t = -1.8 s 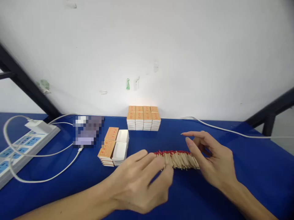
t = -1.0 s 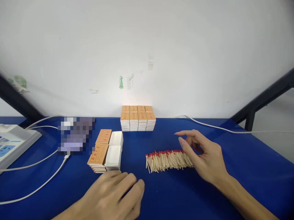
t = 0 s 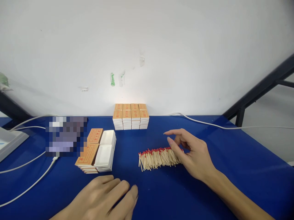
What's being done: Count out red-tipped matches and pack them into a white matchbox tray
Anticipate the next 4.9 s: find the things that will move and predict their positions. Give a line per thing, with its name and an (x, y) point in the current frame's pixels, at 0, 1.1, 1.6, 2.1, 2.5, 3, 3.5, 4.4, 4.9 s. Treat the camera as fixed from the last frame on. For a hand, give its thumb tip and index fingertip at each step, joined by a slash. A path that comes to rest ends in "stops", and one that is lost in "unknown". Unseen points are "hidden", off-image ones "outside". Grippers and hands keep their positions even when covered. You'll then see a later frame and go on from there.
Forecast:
left hand: (129, 193)/(139, 192) (127, 192)/(137, 192) (127, 190)/(137, 190) (127, 188)/(136, 185) (127, 189)/(136, 187) (126, 186)/(134, 182) (124, 190)/(131, 188) (123, 187)/(132, 186) (123, 188)/(132, 186)
right hand: (170, 140)/(166, 136) (171, 139)/(167, 135) (172, 139)/(167, 135) (172, 138)/(169, 134) (174, 136)/(170, 133) (173, 137)/(169, 134) (175, 135)/(171, 131) (174, 136)/(170, 132) (177, 133)/(173, 129)

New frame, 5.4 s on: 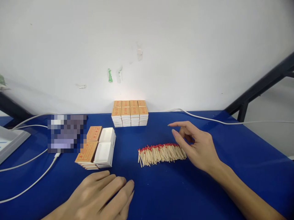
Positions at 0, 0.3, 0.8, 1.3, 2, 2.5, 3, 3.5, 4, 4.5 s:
left hand: (125, 188)/(133, 186) (124, 187)/(133, 185) (121, 182)/(129, 179) (121, 184)/(130, 182) unknown

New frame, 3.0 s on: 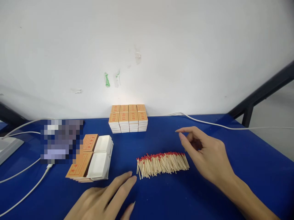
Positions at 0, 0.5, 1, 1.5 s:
left hand: (130, 200)/(136, 180) (132, 212)/(140, 182) (134, 209)/(141, 179) (134, 213)/(139, 175)

